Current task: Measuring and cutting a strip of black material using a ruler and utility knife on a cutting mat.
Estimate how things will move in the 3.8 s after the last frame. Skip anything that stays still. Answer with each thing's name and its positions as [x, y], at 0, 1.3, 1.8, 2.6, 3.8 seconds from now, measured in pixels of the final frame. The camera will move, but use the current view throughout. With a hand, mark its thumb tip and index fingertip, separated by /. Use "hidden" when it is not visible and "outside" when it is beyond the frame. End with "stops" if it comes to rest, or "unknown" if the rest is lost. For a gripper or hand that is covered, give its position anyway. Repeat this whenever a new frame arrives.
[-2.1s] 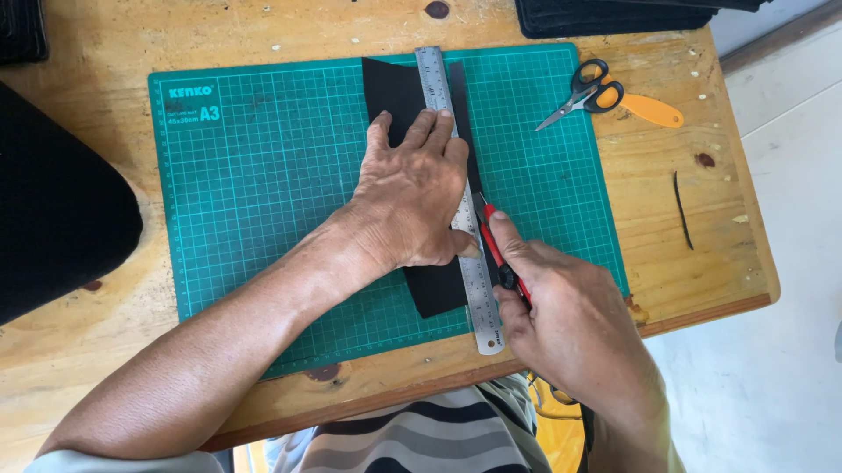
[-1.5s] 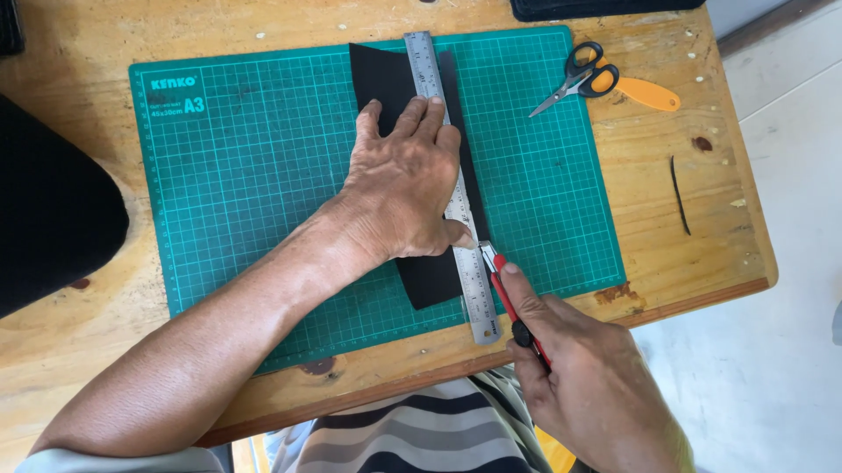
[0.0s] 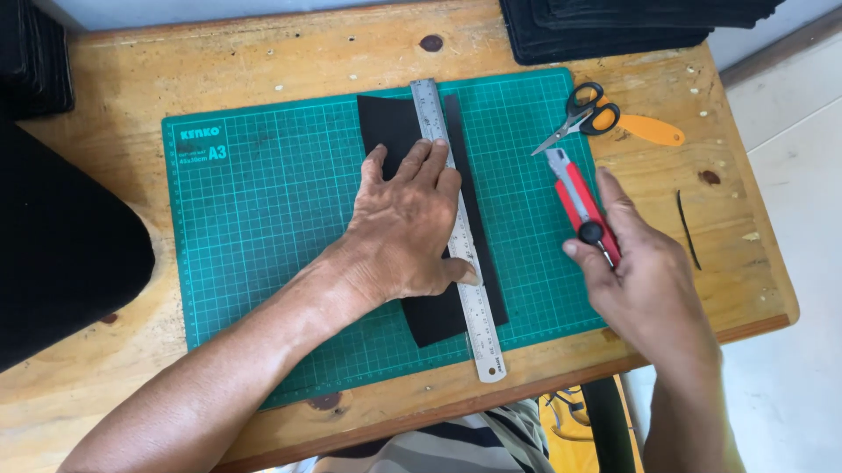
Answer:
red utility knife: [583, 213] hidden hidden [551, 203] [551, 203]
narrow black offcut strip: [475, 209] [474, 200] [478, 219] [637, 108] [677, 147]
left hand: [473, 283]/[449, 180] [472, 281]/[449, 186] [472, 281]/[451, 181] [471, 282]/[448, 181] [293, 153]/[324, 116]
right hand: [573, 245]/[600, 168] [477, 100]/[474, 93] [462, 172]/[493, 186] [647, 70]/[657, 108] [679, 111]/[717, 102]

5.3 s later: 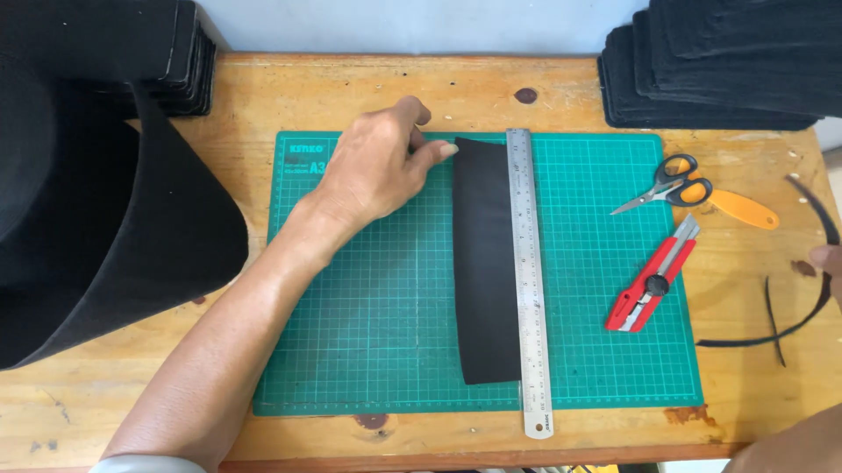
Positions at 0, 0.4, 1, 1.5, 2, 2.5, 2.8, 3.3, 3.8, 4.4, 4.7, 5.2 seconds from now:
steel ruler: [529, 276] [529, 276] [556, 250] [554, 246] [548, 248] [564, 227] [572, 225] [577, 229] stops
black rectangular piece of material: [485, 261] [485, 257] [494, 254] [437, 211] [439, 212] [433, 229] [437, 249] [433, 259] stops
left hand: [444, 149]/[426, 125] [476, 208]/[457, 118] [462, 218]/[456, 127] [424, 170]/[420, 101] [422, 160]/[428, 130] [424, 175]/[429, 125] [437, 194]/[450, 143] [434, 198]/[450, 158] [438, 202]/[449, 159] stops

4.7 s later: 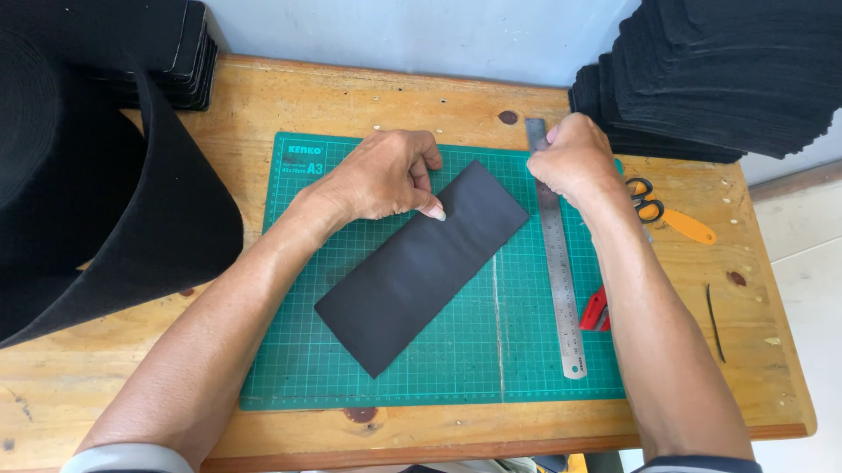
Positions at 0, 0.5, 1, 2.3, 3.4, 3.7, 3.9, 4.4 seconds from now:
steel ruler: [554, 244] [554, 245] [552, 293] [393, 253] [388, 248] [400, 251] stops
black rectangular piece of material: [424, 265] [425, 266] [424, 263] [441, 256] [449, 231] stops
left hand: [432, 214]/[439, 172] [431, 214]/[440, 173] [455, 194]/[440, 180] [420, 242]/[439, 239] [423, 247]/[431, 229] [365, 254]/[370, 226] [344, 241]/[342, 242] [357, 258]/[346, 251]
right hand: [540, 171]/[550, 150] [518, 143]/[536, 145] [579, 166]/[584, 147] [544, 213]/[532, 212] [523, 230]/[511, 232] [535, 215]/[523, 216] [534, 216]/[526, 223] [540, 220]/[535, 227]

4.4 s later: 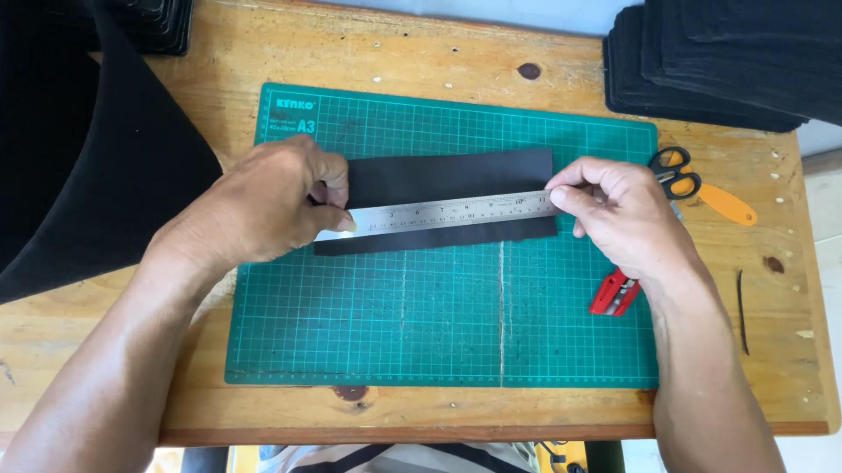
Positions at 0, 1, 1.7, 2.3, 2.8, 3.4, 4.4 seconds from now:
steel ruler: [397, 218] [433, 198] [439, 220] [446, 229] [448, 232] [443, 234] [442, 237]
left hand: [346, 228]/[334, 220] [368, 191]/[385, 186] [367, 221]/[379, 220] [363, 220]/[377, 217] [359, 218]/[375, 224] [361, 225]/[377, 222] [354, 221]/[375, 225]
right hand: [555, 192]/[548, 200] [591, 198]/[574, 196] [588, 209]/[574, 210] [588, 223]/[577, 222] [592, 222]/[579, 221] [587, 221]/[581, 221] [585, 220]/[579, 208]

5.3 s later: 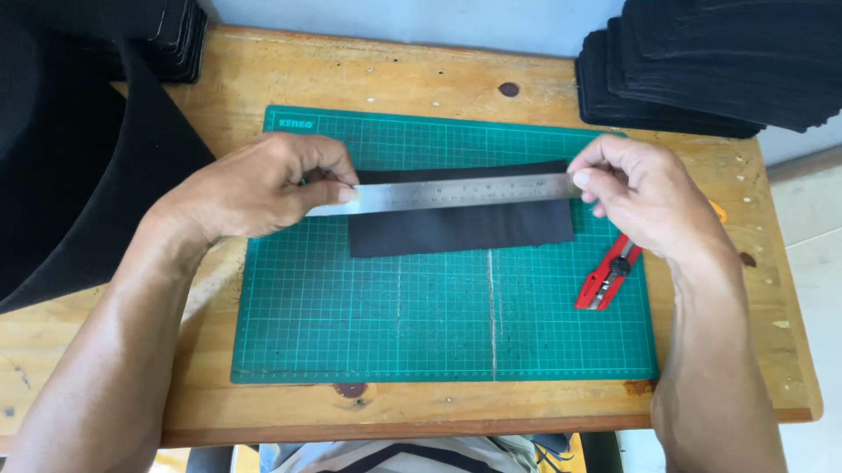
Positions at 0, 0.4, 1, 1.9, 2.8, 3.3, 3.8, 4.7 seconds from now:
steel ruler: [432, 194] [420, 169] [426, 163] [428, 160] stops
left hand: [349, 194]/[349, 202] [348, 166]/[358, 169] [354, 163]/[360, 161] [355, 156]/[358, 152] [344, 143]/[365, 142] stops
right hand: [586, 175]/[573, 186] [565, 155]/[553, 150] [558, 201]/[546, 137] [560, 197]/[549, 143] [563, 198]/[553, 141] stops

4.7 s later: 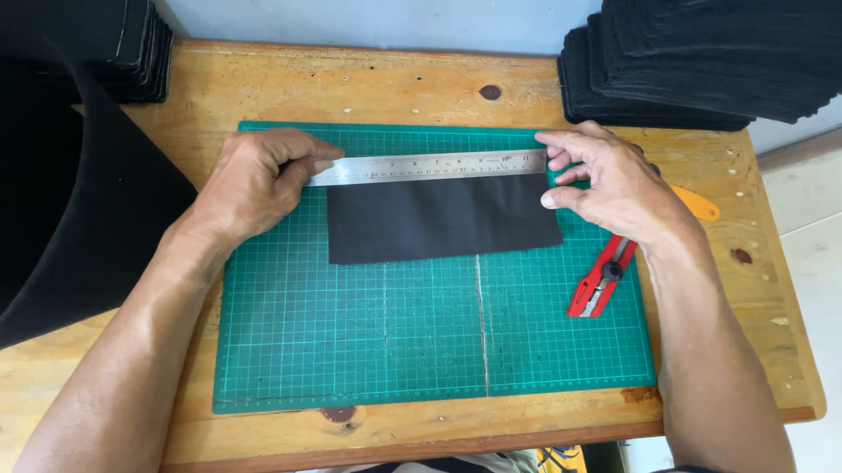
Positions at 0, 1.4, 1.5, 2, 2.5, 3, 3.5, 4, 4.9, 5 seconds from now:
steel ruler: [408, 167] [407, 165] [402, 157] [428, 149] [415, 118] [371, 104] [374, 118] [392, 118] [376, 148] [373, 150]
black rectangular piece of material: [441, 210] [441, 210] [441, 210] [441, 210] [441, 210] [469, 206] [461, 204] [463, 203] [441, 207] [439, 206]
left hand: [320, 158]/[341, 159] [317, 159]/[338, 152] [311, 155]/[332, 147] [344, 173]/[360, 163] [325, 149]/[334, 139] [288, 135]/[301, 122] [300, 142]/[311, 133] [314, 147]/[314, 133] [304, 178]/[320, 168] [297, 182]/[310, 171]
right hand: [550, 204]/[540, 140] [548, 202]/[542, 139] [556, 193]/[545, 139] [552, 182]/[542, 156] [526, 206]/[523, 175] [565, 180]/[554, 166] [557, 180]/[549, 157] [561, 151]/[553, 135] [539, 182]/[533, 156] [538, 176]/[530, 158]

